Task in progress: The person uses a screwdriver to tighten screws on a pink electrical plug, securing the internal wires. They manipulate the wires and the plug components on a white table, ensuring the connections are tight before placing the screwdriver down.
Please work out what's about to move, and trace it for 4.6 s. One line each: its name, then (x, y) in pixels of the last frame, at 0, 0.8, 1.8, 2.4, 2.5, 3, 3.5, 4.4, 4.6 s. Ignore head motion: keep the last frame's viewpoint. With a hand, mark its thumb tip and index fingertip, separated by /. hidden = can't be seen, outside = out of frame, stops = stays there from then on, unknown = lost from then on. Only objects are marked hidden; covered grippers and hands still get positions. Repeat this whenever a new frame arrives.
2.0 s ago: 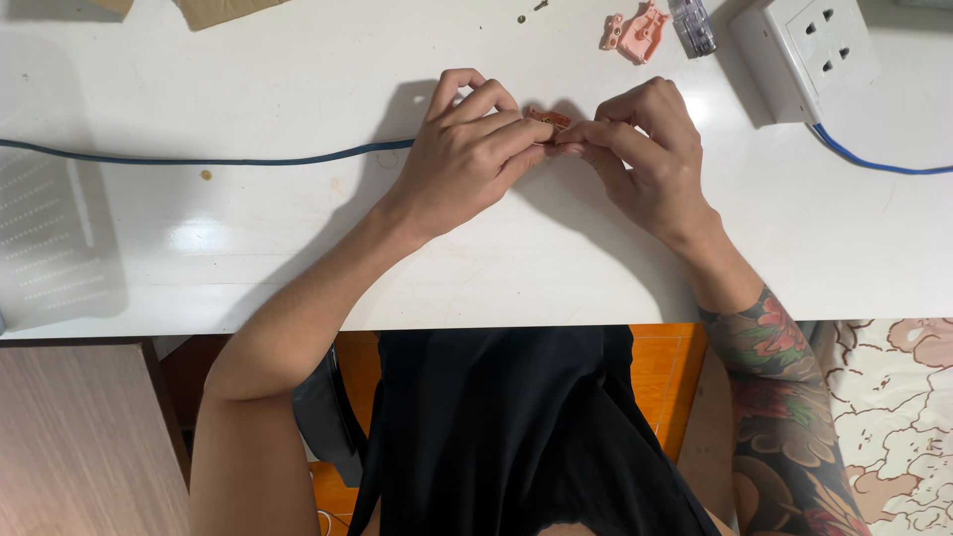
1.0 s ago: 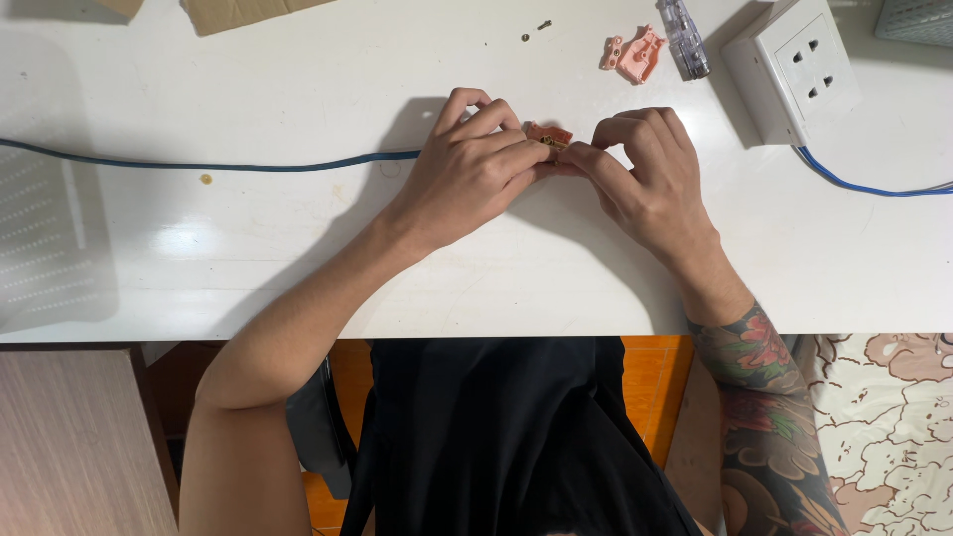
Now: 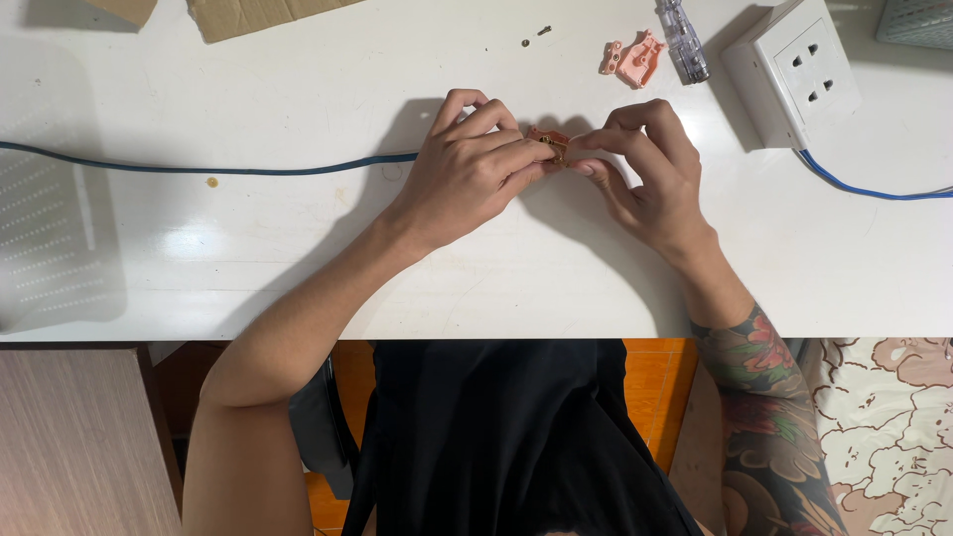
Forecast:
brass plug pin: hidden (577, 165) (574, 158) (573, 162) (573, 164) (573, 165) (562, 174) (561, 185) (560, 188)
left hand: (555, 161)/(548, 153) (560, 156)/(554, 148) (559, 157)/(557, 151) (558, 160)/(559, 149) (557, 160)/(560, 151) (563, 164)/(565, 155) (550, 164)/(554, 162) (551, 165)/(558, 169) (556, 168)/(558, 161)
right hand: (582, 153)/(580, 139) (581, 176)/(591, 143) (582, 157)/(587, 148) (583, 157)/(594, 164) (579, 159)/(591, 165) (569, 187)/(582, 146) (574, 168)/(583, 155) (555, 182)/(584, 170) (573, 176)/(579, 156)

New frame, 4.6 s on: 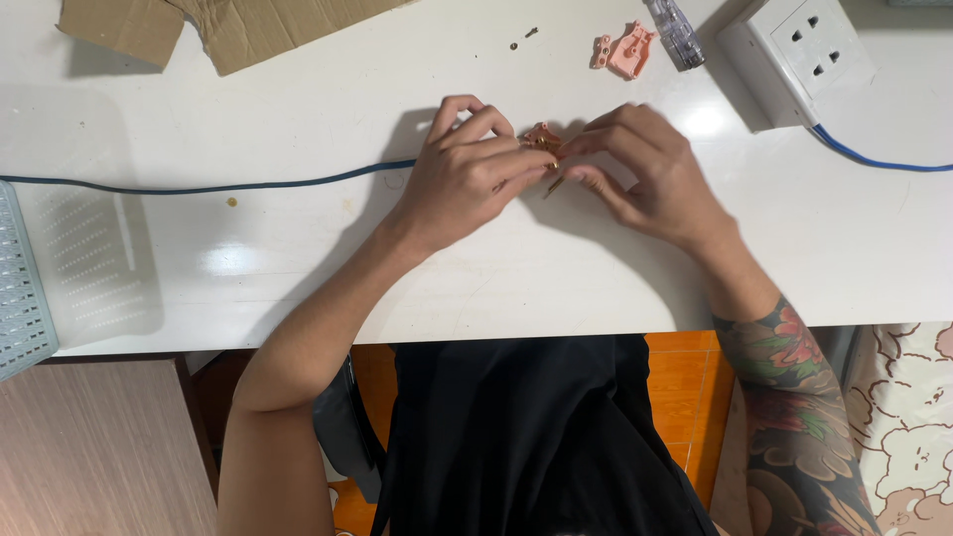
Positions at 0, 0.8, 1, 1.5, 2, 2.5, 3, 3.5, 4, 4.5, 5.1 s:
dark blue cable: (209, 189) (215, 186) (214, 185) (222, 181) stops
brass plug pin: (554, 185) (562, 153) (561, 157) (557, 159) (556, 160) hidden hidden hidden hidden hidden (565, 158)
right hand: (566, 173)/(571, 153) (580, 145)/(580, 143) (574, 152)/(576, 147) (565, 158)/(566, 151) (573, 153)/(565, 145) (556, 170)/(557, 158) (549, 163)/(569, 148) (557, 165)/(570, 149) (557, 160)/(561, 155) (573, 141)/(559, 145) (570, 159)/(570, 149)

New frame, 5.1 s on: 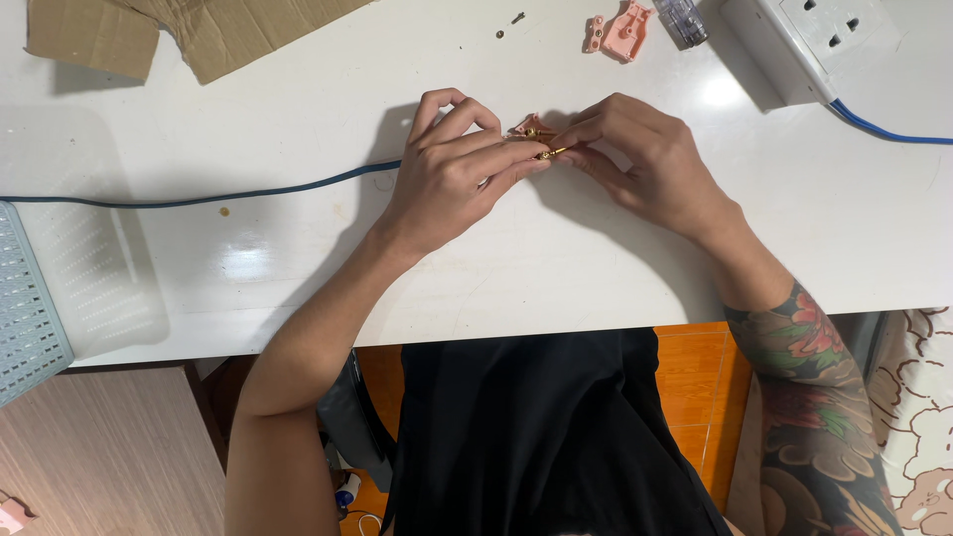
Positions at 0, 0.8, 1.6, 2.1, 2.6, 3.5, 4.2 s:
dark blue cable: (203, 198) (204, 197) (204, 196) (182, 207) (193, 200) (202, 191) (198, 192)
clear-handled screwdriver: (681, 22) (681, 22) hidden hidden (612, 93) (587, 137) (537, 127)
brass plug pin: (555, 152) (548, 155) (557, 154) (544, 138) (535, 137) (536, 154) (533, 139)
brass plug pin: (542, 134) (539, 133) (543, 134) (528, 114) stops
left hand: (546, 153)/(541, 147) (538, 153)/(530, 155) (545, 155)/(542, 147) (524, 134)/(531, 127) (536, 138)/(525, 126) (535, 147)/(526, 144) (532, 136)/(525, 132)

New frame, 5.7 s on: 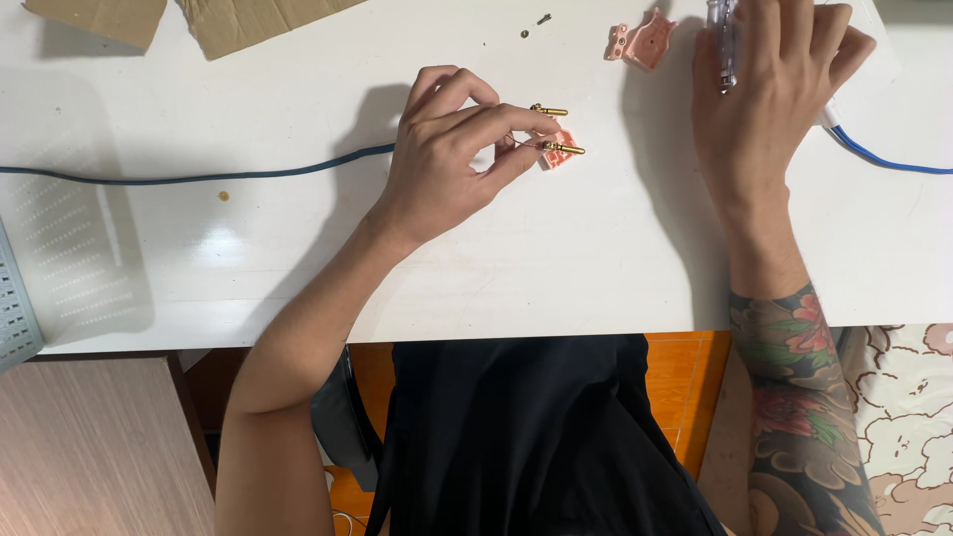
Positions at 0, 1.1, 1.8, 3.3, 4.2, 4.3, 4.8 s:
dark blue cable: (200, 179) (233, 178) (222, 177) (218, 176) (223, 176) (226, 175) (214, 179)
clear-handled screwdriver: (724, 39) (734, 58) stops
brass plug pin: (570, 149) hidden hidden hidden hidden hidden (613, 145)
brass plug pin: (554, 110) (585, 127) (574, 134) (576, 141) stops
left hand: (537, 127)/(554, 128) (545, 160)/(572, 123) (552, 178)/(574, 100) (549, 153)/(562, 128) (543, 150)/(560, 147) (541, 151)/(560, 145) (535, 164)/(555, 147)
right hand: (723, 30)/(731, 7) (584, 131)/(588, 123) (584, 143)/(583, 131) (584, 139)/(591, 133) (589, 135)/(578, 133) (588, 135)/(576, 132) (609, 126)/(633, 102)

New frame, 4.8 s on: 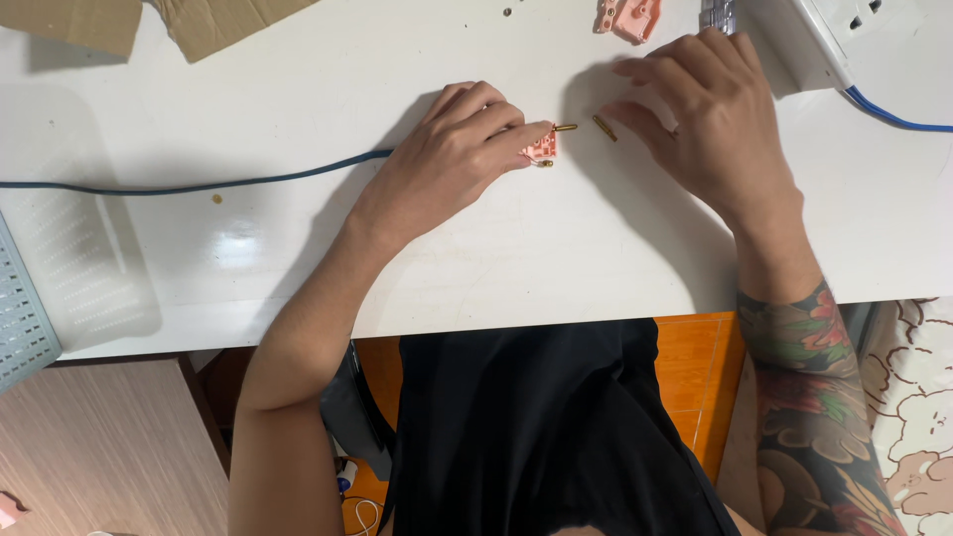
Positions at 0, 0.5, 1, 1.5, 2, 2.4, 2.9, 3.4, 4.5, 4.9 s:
pink plug body: (541, 146) (540, 148) (543, 145) (544, 139) (542, 124) (542, 121) (542, 118) stops
brass plug pin: (605, 128) (600, 124) (595, 129) (613, 110) (581, 136) (572, 134) (557, 134) (555, 131) stops
left hand: (523, 153)/(541, 134) (531, 170)/(539, 133) (542, 145)/(521, 147) (545, 148)/(522, 146) (554, 148)/(549, 138) (543, 130)/(544, 130) (539, 125)/(540, 125) stops
right hand: (599, 108)/(622, 82) (596, 137)/(611, 109) (598, 132)/(608, 116) (623, 112)/(594, 99) (597, 142)/(593, 117) (583, 140)/(581, 120) (574, 137)/(574, 122) (566, 135)/(568, 129) stops

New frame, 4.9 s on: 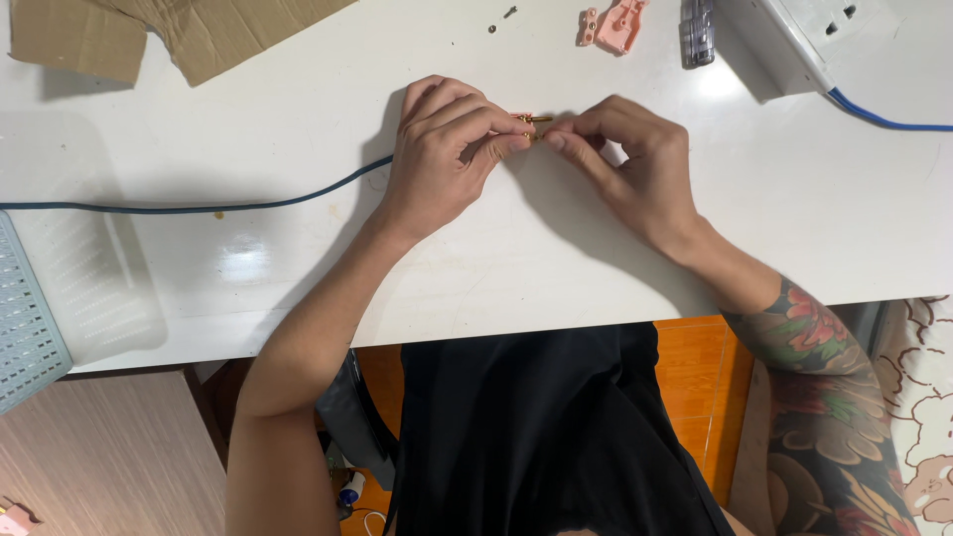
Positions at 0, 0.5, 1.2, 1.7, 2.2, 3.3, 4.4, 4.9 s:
pink plug body: (524, 121) (530, 120) (515, 121) (514, 116) (519, 117) (518, 120) (511, 128) (508, 132)
brass plug pin: (542, 119) (543, 117) (538, 106) (537, 101) (539, 104) (538, 112) stops
left hand: (530, 135)/(527, 130) (531, 131)/(531, 128) (523, 141)/(524, 108) (513, 126)/(516, 113) (519, 127)/(519, 123) (516, 133)/(514, 133) (506, 127)/(508, 144) (513, 137)/(505, 132)
right hand: (552, 138)/(552, 134) (548, 132)/(546, 133) (547, 134)/(545, 125) (542, 126)/(539, 115) (540, 126)/(537, 116) (540, 132)/(536, 125) (546, 142)/(535, 132) (687, 17)/(709, 4)

